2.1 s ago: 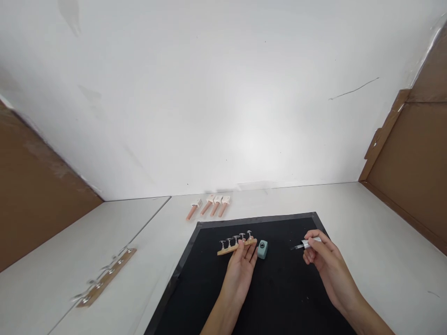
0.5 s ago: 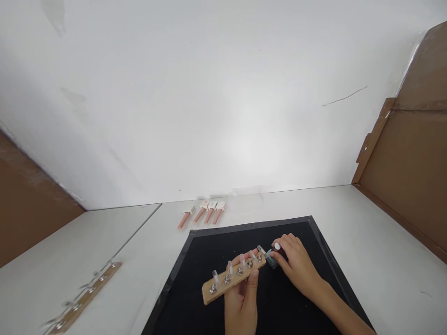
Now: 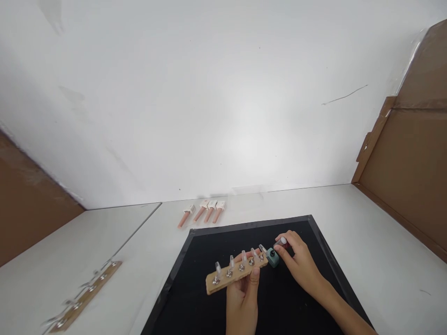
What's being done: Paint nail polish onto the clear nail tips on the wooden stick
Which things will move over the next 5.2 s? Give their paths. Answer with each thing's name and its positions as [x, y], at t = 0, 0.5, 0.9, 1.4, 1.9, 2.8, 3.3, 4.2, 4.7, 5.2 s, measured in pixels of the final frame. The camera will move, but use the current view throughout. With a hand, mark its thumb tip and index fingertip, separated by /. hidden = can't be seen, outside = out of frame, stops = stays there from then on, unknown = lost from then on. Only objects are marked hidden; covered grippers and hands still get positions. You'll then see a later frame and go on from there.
wooden stick with clear nail tips: [237, 272] [237, 268] [258, 269] [267, 280] [268, 280] [261, 283] [262, 281] [264, 284] [263, 282] [265, 280]
silver nail polish brush cap: [281, 242] [284, 242] [303, 234] [309, 255] [307, 266] [315, 255] [312, 271] [311, 261] [314, 273] [313, 276]
left hand: [255, 262]/[247, 249] [253, 260]/[247, 253] [267, 265]/[268, 261] [276, 289]/[277, 273] [276, 289]/[278, 274] [277, 294]/[276, 278] [279, 291]/[276, 277] [277, 300]/[277, 282] [278, 294]/[277, 279] [282, 289]/[281, 277]
right hand: [278, 243]/[275, 245] [279, 241]/[278, 243] [308, 224]/[299, 231] [311, 246]/[304, 258] [309, 257]/[300, 270] [318, 245]/[313, 259] [314, 267]/[307, 277] [312, 256]/[305, 263] [317, 267]/[309, 276] [306, 275]/[306, 288]

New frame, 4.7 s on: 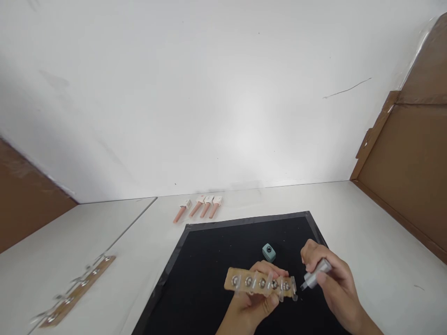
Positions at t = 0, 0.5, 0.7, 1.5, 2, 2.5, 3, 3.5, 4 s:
silver nail polish brush cap: [316, 274] [314, 278] [312, 273] [309, 273] [309, 265] [312, 273] [314, 258] [312, 274] [340, 244]
left hand: [276, 296]/[275, 279] [280, 290]/[279, 276] [281, 292]/[280, 280] [282, 295]/[283, 282] [279, 302]/[284, 286] [281, 294]/[281, 281] [278, 295]/[277, 279] [278, 295]/[279, 276] [278, 300]/[278, 280]
right hand: [318, 268]/[310, 277] [306, 277]/[306, 291] [303, 269]/[305, 283] [301, 269]/[305, 283] [304, 260]/[304, 270] [307, 267]/[306, 279] [311, 251]/[308, 262] [310, 271]/[306, 283] [344, 242]/[332, 241]

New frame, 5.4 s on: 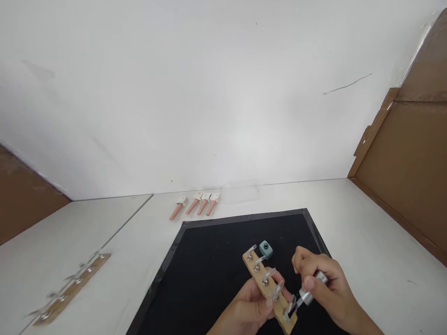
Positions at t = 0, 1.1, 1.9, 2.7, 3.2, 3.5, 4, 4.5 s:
silver nail polish brush cap: [312, 288] [314, 277] [311, 281] [313, 276] [300, 247] [279, 247] [278, 247] [281, 245]
left hand: [276, 300]/[283, 283] [271, 306]/[279, 289] [270, 305]/[279, 286] [274, 304]/[278, 284] [275, 315]/[281, 292] [273, 309]/[279, 288] [273, 307]/[278, 288] [274, 305]/[278, 286]
right hand: [305, 279]/[309, 300] [307, 261]/[311, 286] [301, 266]/[307, 291] [303, 254]/[311, 284] [294, 239]/[292, 251] [277, 249]/[271, 246] [275, 248]/[269, 246] [278, 247]/[274, 247]

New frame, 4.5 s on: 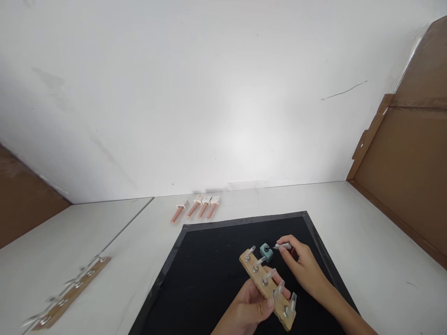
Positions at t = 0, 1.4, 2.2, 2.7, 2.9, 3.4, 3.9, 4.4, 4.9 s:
wooden stick with clear nail tips: [267, 288] [265, 280] [264, 280] [264, 279] [264, 278] [259, 273] [262, 278] [260, 283] [260, 278]
silver nail polish brush cap: [283, 246] [304, 262] [282, 245] [282, 245] [291, 239] [304, 265] [304, 272] [309, 262] [308, 269]
left hand: [277, 299]/[280, 282] [277, 288]/[277, 274] [274, 291]/[276, 275] [276, 290]/[276, 275] [277, 285]/[276, 272] [274, 277]/[271, 268] [275, 288]/[274, 273] [272, 293]/[274, 277] [272, 289]/[272, 273]
right hand: [280, 247]/[275, 247] [294, 247]/[304, 265] [280, 248]/[276, 247] [281, 248]/[277, 246] [288, 241]/[287, 239] [292, 254]/[304, 268] [290, 261]/[305, 276] [297, 249]/[308, 264] [299, 251]/[308, 271]

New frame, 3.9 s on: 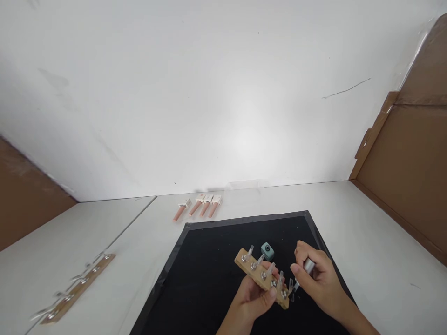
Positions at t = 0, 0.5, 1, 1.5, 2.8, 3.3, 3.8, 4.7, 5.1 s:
wooden stick with clear nail tips: [262, 277] [259, 283] [259, 278] [264, 279] [264, 285] [260, 289] [258, 289] [264, 290] [263, 291]
silver nail polish brush cap: [305, 273] [309, 262] [308, 269] [306, 276] [308, 274] [311, 260] [308, 269] [308, 277] [310, 273]
left hand: [275, 288]/[274, 273] [272, 293]/[273, 277] [271, 289]/[272, 273] [278, 291]/[275, 277] [281, 300]/[280, 288] [276, 300]/[276, 288] [276, 292]/[277, 281] [278, 305]/[274, 282] [276, 309]/[273, 283]
right hand: [290, 261]/[306, 277] [297, 248]/[309, 264] [300, 251]/[308, 272] [296, 259]/[311, 284] [299, 254]/[310, 278] [308, 241]/[312, 264] [298, 253]/[310, 275] [298, 256]/[310, 280] [300, 253]/[312, 278]

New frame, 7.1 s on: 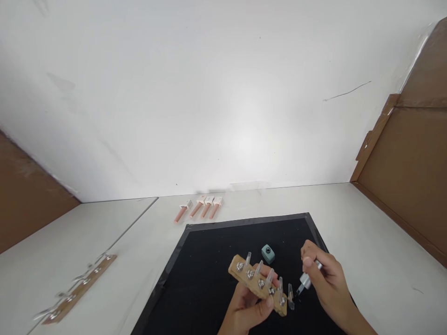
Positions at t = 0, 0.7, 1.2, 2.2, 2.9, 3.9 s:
left hand: [270, 297]/[271, 277] [270, 298]/[273, 277] [272, 298]/[272, 278] [277, 303]/[274, 283] [278, 304]/[275, 285] [274, 301]/[275, 281]

